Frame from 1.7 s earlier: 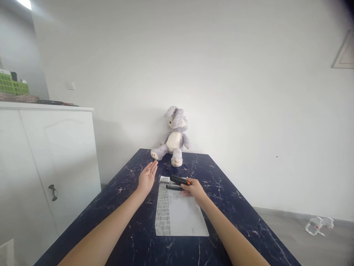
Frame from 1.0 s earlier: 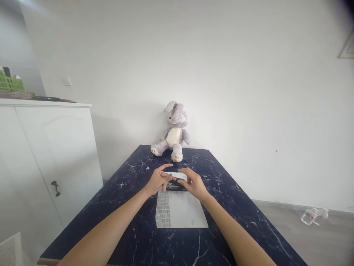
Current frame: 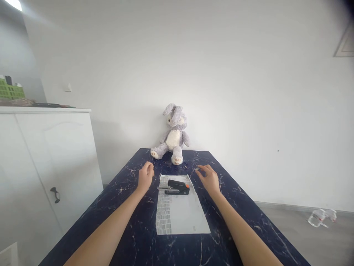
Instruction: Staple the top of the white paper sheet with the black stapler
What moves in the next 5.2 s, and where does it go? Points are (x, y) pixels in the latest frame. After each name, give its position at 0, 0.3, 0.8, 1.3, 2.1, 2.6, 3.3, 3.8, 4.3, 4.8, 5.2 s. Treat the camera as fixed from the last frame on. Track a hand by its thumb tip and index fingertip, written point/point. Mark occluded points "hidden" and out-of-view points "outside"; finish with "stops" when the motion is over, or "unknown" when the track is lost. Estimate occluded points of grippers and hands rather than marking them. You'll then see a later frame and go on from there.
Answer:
black stapler: (178, 188) (178, 188) (178, 188) (178, 188) (178, 188) (178, 188) (178, 188) (177, 189) (175, 188) (199, 179) (194, 185)
white paper sheet: (180, 205) (180, 205) (180, 205) (180, 205) (180, 205) (180, 205) (180, 205) (180, 205) (180, 205) (180, 205) (171, 211)
left hand: (153, 166)/(155, 168) (151, 172)/(150, 172) (152, 171)/(152, 170) (159, 170)/(160, 168) (164, 190)/(164, 189) (165, 189)/(166, 189) (157, 189)/(159, 189) (168, 189)/(167, 184) (168, 185)/(173, 180) (173, 190)/(176, 187) (178, 199)/(184, 191)
right hand: (198, 171)/(197, 167) (209, 174)/(210, 172) (207, 174)/(208, 173) (208, 177)/(208, 177) (208, 178)/(208, 176) (208, 178)/(208, 177) (205, 169)/(204, 171) (181, 174)/(176, 183) (177, 188)/(173, 180) (200, 178)/(196, 170) (194, 183)/(189, 176)

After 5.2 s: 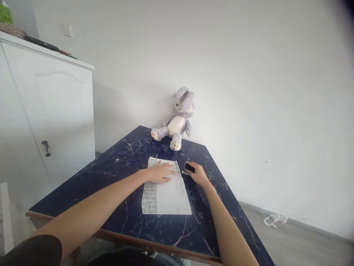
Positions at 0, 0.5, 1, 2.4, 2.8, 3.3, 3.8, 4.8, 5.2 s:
left hand: (171, 179)/(177, 174) (173, 183)/(183, 177) (174, 185)/(184, 179) (177, 190)/(186, 182) (178, 190)/(186, 182) unknown
right hand: (189, 169)/(185, 162) (186, 170)/(182, 163) (186, 173)/(182, 167) (187, 159)/(183, 159) (183, 162)/(181, 168) (182, 164)/(181, 170) (181, 166)/(181, 169) (180, 167)/(182, 171) (179, 168)/(181, 170)

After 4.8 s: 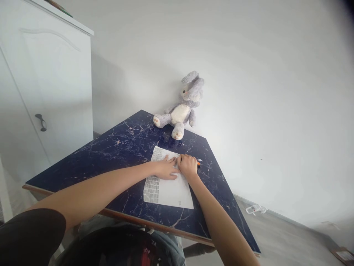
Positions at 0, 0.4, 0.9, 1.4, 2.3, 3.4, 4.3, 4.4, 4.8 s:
black stapler: (189, 163) (189, 162) (185, 160) (186, 158) (195, 160) (169, 165) (208, 185) stops
white paper sheet: (168, 180) (168, 179) (168, 179) (169, 176) (167, 163) (198, 193) stops
left hand: (177, 179)/(182, 173) (177, 179)/(182, 174) (178, 179)/(184, 170) (176, 178)/(183, 164) (172, 176)/(178, 164) (152, 142)/(157, 146) (156, 147)/(159, 151) (156, 148)/(159, 150) (156, 140)/(157, 141)
right hand: (181, 157)/(182, 161) (179, 158)/(181, 160) (182, 157)/(182, 157) (183, 156)/(183, 158) (190, 156)/(187, 156) (169, 159)/(167, 161) (215, 165)/(210, 167) (215, 162)/(212, 161) (196, 169)/(195, 160)

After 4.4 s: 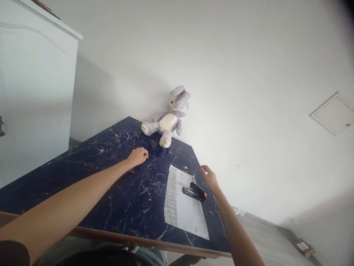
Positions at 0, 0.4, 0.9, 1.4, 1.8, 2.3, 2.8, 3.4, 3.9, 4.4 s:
black stapler: (195, 192) (195, 192) (195, 192) (195, 192) (147, 171) (161, 176) (165, 169) (166, 168) (163, 161) (162, 160)
white paper sheet: (185, 202) (185, 202) (139, 187) (127, 182) (131, 183) (150, 188) stops
left hand: (145, 157)/(147, 160) (146, 149)/(146, 150) (100, 121)/(97, 131) (102, 122)/(100, 133) (115, 127)/(109, 136) (153, 156)/(155, 158) (154, 166)/(157, 162) (154, 150)/(154, 153) (157, 152)/(158, 153) (156, 152)/(154, 153)
right hand: (200, 170)/(197, 169) (184, 177)/(182, 169) (146, 161)/(148, 153) (147, 155)/(141, 156) (148, 176)/(149, 172) (167, 181)/(167, 178) (174, 172)/(170, 165) (174, 170)/(169, 166) (168, 169)/(163, 165) (167, 167)/(162, 163)

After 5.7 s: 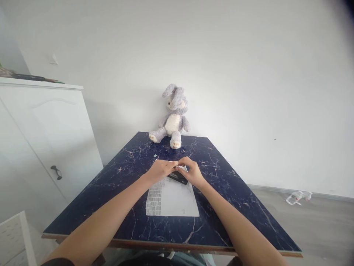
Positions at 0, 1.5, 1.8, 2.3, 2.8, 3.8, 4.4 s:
small strip of staples: (154, 156) (154, 156) (153, 152) (162, 154) (164, 157) (165, 163) hidden
left hand: (177, 168)/(178, 167) (151, 161)/(155, 161) (154, 156)/(156, 156) (163, 156)/(165, 155) (165, 157)/(166, 156) (168, 163)/(167, 164) (169, 172)/(168, 167)
right hand: (177, 167)/(178, 167) (195, 164)/(193, 166) (193, 165)/(192, 166) (186, 163)/(184, 164) (176, 178)/(175, 172) stops

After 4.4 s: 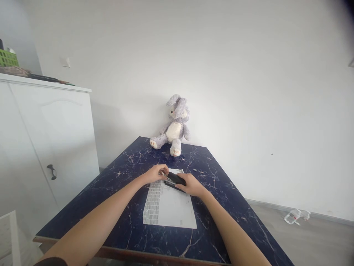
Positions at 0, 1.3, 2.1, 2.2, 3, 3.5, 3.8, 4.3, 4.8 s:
black stapler: (176, 181) (176, 182) (176, 182) (176, 182) (176, 182) (177, 181) (178, 181) (176, 179) (197, 173)
left hand: (168, 179)/(168, 174) (168, 181)/(169, 176) (168, 181)/(168, 175) (168, 181)/(168, 175) (166, 182)/(166, 177) (161, 181)/(163, 178) (165, 182)/(165, 176) (171, 177)/(169, 172) (172, 186)/(176, 179)
right hand: (177, 185)/(175, 180) (177, 186)/(176, 181) (177, 186)/(176, 181) (177, 186)/(175, 181) (177, 186)/(175, 181) (179, 185)/(178, 181) (178, 183)/(177, 180) (176, 178)/(175, 173) (197, 174)/(196, 172)

